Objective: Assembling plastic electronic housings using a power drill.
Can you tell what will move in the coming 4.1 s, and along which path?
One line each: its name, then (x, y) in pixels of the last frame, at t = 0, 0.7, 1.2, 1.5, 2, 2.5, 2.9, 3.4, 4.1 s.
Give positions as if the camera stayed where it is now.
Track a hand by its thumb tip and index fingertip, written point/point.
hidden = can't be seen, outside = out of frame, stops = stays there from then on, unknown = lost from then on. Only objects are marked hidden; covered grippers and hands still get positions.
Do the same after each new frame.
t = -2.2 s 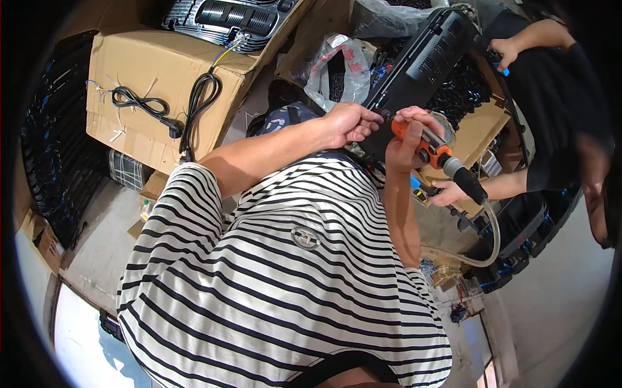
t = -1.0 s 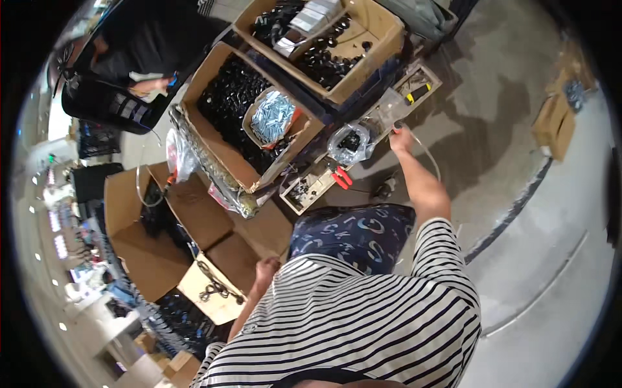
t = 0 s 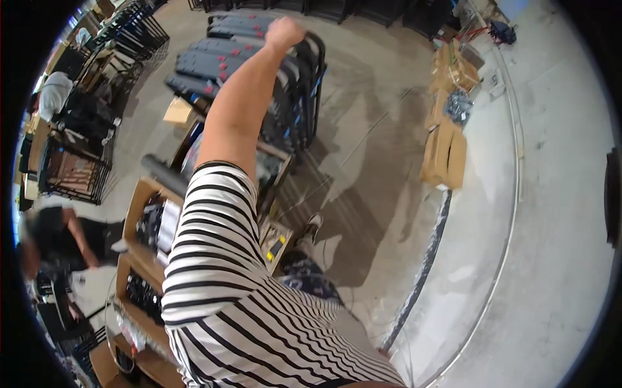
black metal frame with blue clips: (317, 73) (297, 72) (384, 67) (413, 129) (360, 270) (166, 289) (165, 289) (162, 285) (166, 284)
left hand: (300, 26)/(296, 26) (287, 17)/(291, 19) (400, 92)/(401, 94) (414, 171)/(395, 175) outside (156, 368)/(162, 368) (164, 361)/(172, 363) (159, 343)/(166, 346) outside
right hand: (380, 340)/(381, 346) (404, 310)/(401, 310) (377, 307)/(374, 307) (393, 279)/(380, 273) (371, 329)/(357, 330) (227, 338)/(229, 342) (196, 306)/(202, 307) (213, 330)/(214, 329) (222, 350)/(222, 349)

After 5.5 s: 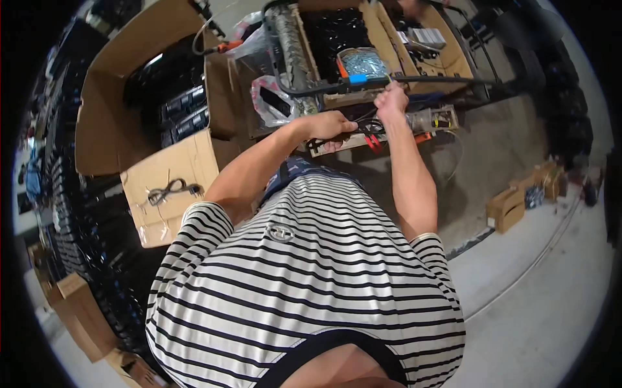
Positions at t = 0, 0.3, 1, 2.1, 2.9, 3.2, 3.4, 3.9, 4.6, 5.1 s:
black power cord with colored wire ends: (358, 126) (371, 159) (414, 144) (409, 156) (337, 130) (328, 114) (324, 108) (324, 115) (321, 111) (324, 109)
left hand: (358, 125)/(343, 143) (367, 157)/(356, 161) (420, 122)/(425, 115) (413, 149)/(417, 140) (331, 125)/(331, 124) (306, 99)/(308, 89) (309, 101)/(311, 91) (314, 104)/(315, 96) (313, 103)/(317, 93) (318, 95)/(318, 95)
right hand: (388, 80)/(388, 87) (427, 126)/(427, 131) (411, 143)/(400, 149) (411, 155)/(404, 164) (333, 132)/(331, 136) (318, 110)/(315, 114) (318, 104)/(316, 106) (320, 109)/(317, 110) (318, 107)/(315, 109) (317, 105)/(323, 107)

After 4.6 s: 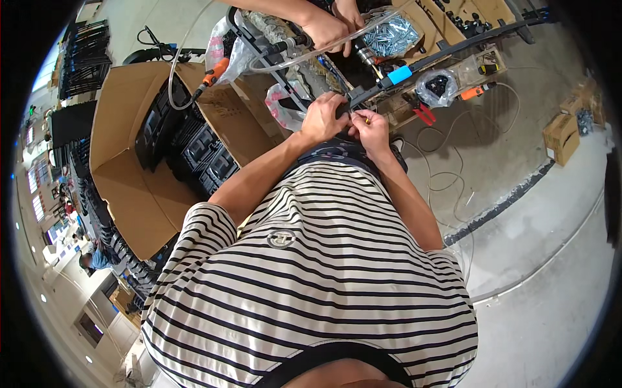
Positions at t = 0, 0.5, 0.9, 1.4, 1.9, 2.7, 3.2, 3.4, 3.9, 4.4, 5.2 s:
black power cord with colored wire ends: (358, 118) (361, 114) (367, 127) (356, 119) (357, 121) (354, 127) (351, 127) (344, 132) (350, 134) (363, 147) (372, 141)
small black cord clip: hidden hidden hidden hidden hidden hidden hidden hidden hidden (408, 118) (373, 128)
left hand: (345, 113)/(345, 99) (346, 98)/(345, 96) (348, 101)/(346, 99) (329, 82)/(324, 80) (302, 56)/(298, 52) (286, 93)/(287, 98) (343, 122)/(352, 118) (339, 130)/(348, 123) (336, 127)/(349, 125) (362, 133)/(368, 135) (369, 129)/(370, 128)
right hand: (353, 114)/(350, 116) (349, 110)/(358, 111) (368, 137)/(370, 138) (374, 137)/(375, 127) (391, 160)/(391, 154) (354, 144)/(378, 138) (381, 139)/(383, 136) (417, 106)/(415, 106) (420, 90)/(421, 89) (405, 110)/(404, 105) (379, 135)/(376, 129)

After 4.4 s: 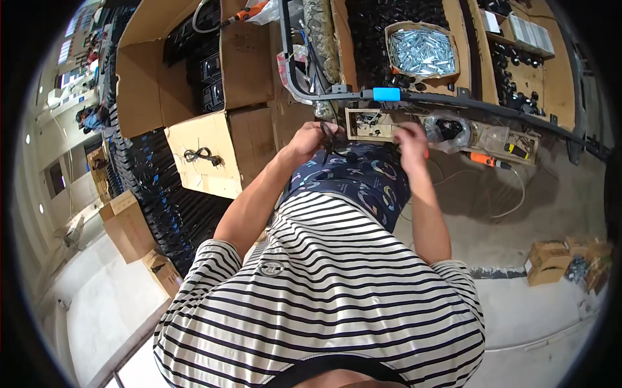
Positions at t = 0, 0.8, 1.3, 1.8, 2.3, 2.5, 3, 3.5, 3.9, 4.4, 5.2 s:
black power cord with colored wire ends: (328, 138) (340, 137) (337, 135) (334, 147) (335, 149) (335, 149) (331, 145) (313, 145) (319, 142) (331, 145) (331, 143)
red-handled pliers: (425, 150) (425, 150) (425, 150) (425, 150) (425, 150) (425, 150) (425, 150) (426, 140) (380, 164) (360, 152) (352, 155)
small black cord clip: (397, 139) (346, 127) (348, 129) (346, 131) (346, 130) (349, 131) (342, 125) (332, 127) (334, 126) (343, 127) (341, 125)
left hand: (335, 125)/(341, 130) (344, 125)/(348, 125) (339, 115)/(348, 116) (340, 128)/(344, 128) (339, 130)/(343, 126) (341, 128)/(345, 126) (342, 128)/(346, 130) (331, 124)/(334, 131) (329, 124)/(338, 125) (337, 122)/(339, 120) (339, 117)/(342, 116)
right hand: (398, 130)/(401, 125) (347, 135)/(348, 129) (344, 141)/(346, 138) (343, 137)/(346, 130) (346, 137)/(350, 126) (349, 136)/(352, 127) (344, 135)/(346, 128) (417, 147)/(428, 140) (377, 176)/(380, 167) (361, 168)/(369, 156) (356, 176)/(373, 155)

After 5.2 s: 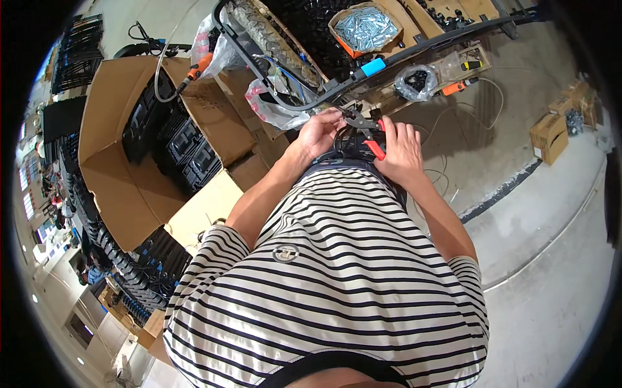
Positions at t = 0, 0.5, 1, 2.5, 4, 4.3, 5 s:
black power cord with colored wire ends: (344, 138) (323, 120) (326, 126) (331, 126) (320, 125) stops
red-handled pliers: (370, 134) (362, 136) (344, 137) (352, 130) (389, 116) (390, 111) (390, 111)
left hand: (337, 112)/(339, 110) (319, 108)/(315, 103) (326, 120)/(321, 106) (316, 115)/(317, 102) (193, 173)/(193, 173) (182, 141)/(187, 143) (139, 146)/(139, 140)
right hand: (385, 150)/(388, 122) (376, 151)/(380, 125) (357, 150)/(367, 126) (360, 144)/(349, 142) (400, 112)/(404, 105) (434, 145)/(436, 144) (440, 154)/(441, 153)

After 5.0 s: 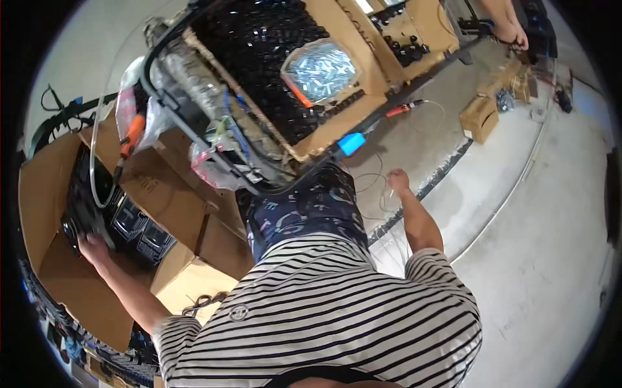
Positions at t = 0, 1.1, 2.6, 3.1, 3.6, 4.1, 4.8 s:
orange pneumatic screwdriver: (398, 111) (429, 140) (445, 181) (439, 189) (409, 183) (402, 184) (375, 186)
black vented plastic housing cover: (83, 215) (209, 115) (226, 109) (232, 110) (236, 115) stops
small black screws: hidden hidden hidden hidden hidden (257, 150) (232, 188)
left hand: (93, 228)/(90, 221) (220, 91)/(185, 73) (306, 140)/(288, 135) (319, 152)/(301, 147) (241, 155)/(242, 155) (264, 150)/(264, 148) (223, 187)/(227, 178)
right hand: (393, 174)/(394, 173) (428, 134)/(425, 137) (440, 179)/(443, 168) (436, 187)/(439, 178) (400, 178)/(405, 172) (388, 176)/(391, 172) (355, 183)/(344, 163)

